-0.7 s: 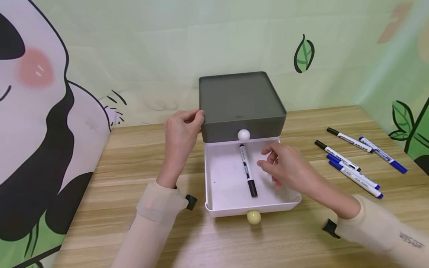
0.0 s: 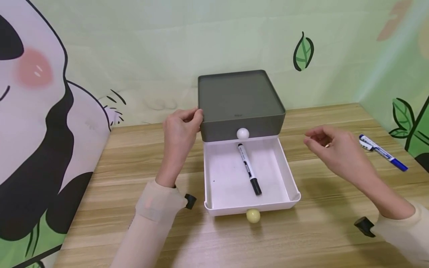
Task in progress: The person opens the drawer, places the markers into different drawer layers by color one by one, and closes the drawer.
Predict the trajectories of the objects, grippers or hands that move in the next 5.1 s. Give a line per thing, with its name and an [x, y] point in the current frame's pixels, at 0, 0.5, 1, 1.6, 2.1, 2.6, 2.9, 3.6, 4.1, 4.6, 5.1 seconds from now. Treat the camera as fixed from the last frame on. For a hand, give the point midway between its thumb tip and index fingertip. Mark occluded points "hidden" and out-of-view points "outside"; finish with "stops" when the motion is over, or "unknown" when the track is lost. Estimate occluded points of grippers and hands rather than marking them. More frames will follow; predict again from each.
white marker with black cap: [339, 155] [339, 155] [339, 155] [339, 155] [339, 155] [339, 153] [339, 152] [341, 151] [345, 148] [342, 150] [334, 160]
right hand: [296, 139] [326, 138] [337, 143] [336, 150] [332, 151] [331, 152] [330, 152] [331, 152] [334, 150] [328, 153] [322, 161]

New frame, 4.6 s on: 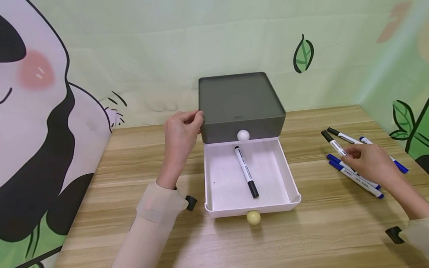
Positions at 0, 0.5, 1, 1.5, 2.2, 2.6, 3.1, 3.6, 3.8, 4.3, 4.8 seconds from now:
white marker with black cap: [342, 152] [335, 162] [331, 173] [327, 183] [324, 195] [314, 194] [296, 181] [282, 171] [276, 168] [261, 173] [261, 173]
right hand: [329, 154] [322, 163] [318, 174] [314, 183] [312, 194] [300, 191] [284, 180] [272, 169] [267, 166] [264, 163] [272, 159]

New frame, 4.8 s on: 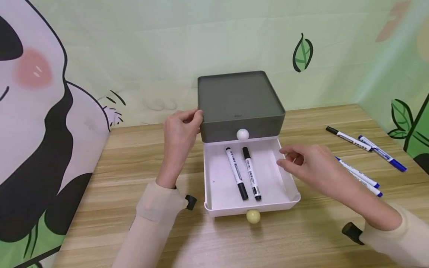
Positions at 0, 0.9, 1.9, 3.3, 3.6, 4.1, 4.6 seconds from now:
right hand: [271, 158] [324, 136] [346, 130] [336, 140] stops

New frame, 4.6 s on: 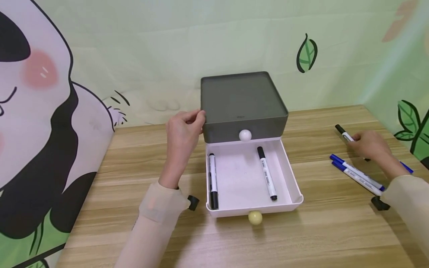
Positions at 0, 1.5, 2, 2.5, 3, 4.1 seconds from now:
white marker with black cap: [353, 142] [332, 151] [325, 159] [320, 167] [318, 177] [294, 177]
right hand: [339, 142] [317, 149] [310, 157] [304, 164] [301, 173] [280, 172]

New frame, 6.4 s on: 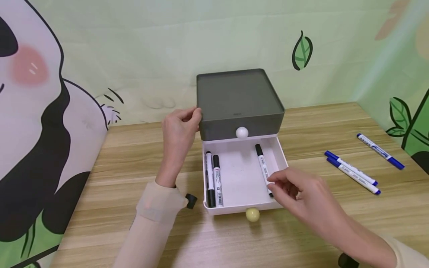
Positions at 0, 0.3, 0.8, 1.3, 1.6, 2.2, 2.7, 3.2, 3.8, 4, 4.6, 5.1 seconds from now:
white drawer with yellow knob: [249, 175] [249, 175] [249, 175] [249, 175] [248, 175] [248, 172] [245, 163] [243, 157] [241, 152] [240, 150] [239, 146] [240, 146]
right hand: [262, 183] [263, 196] [253, 211] [248, 210] [245, 211] [243, 205] [240, 189] [238, 176] [236, 159] [235, 155] [234, 150] [240, 156]

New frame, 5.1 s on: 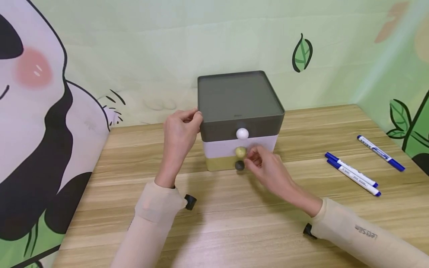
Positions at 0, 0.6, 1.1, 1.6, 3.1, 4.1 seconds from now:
yellow drawer with dark knob: [238, 162] [238, 162] [239, 161] [240, 167] [246, 186] [246, 188]
right hand: [241, 157] [233, 163] [232, 163] [233, 171] [242, 213] [255, 207]

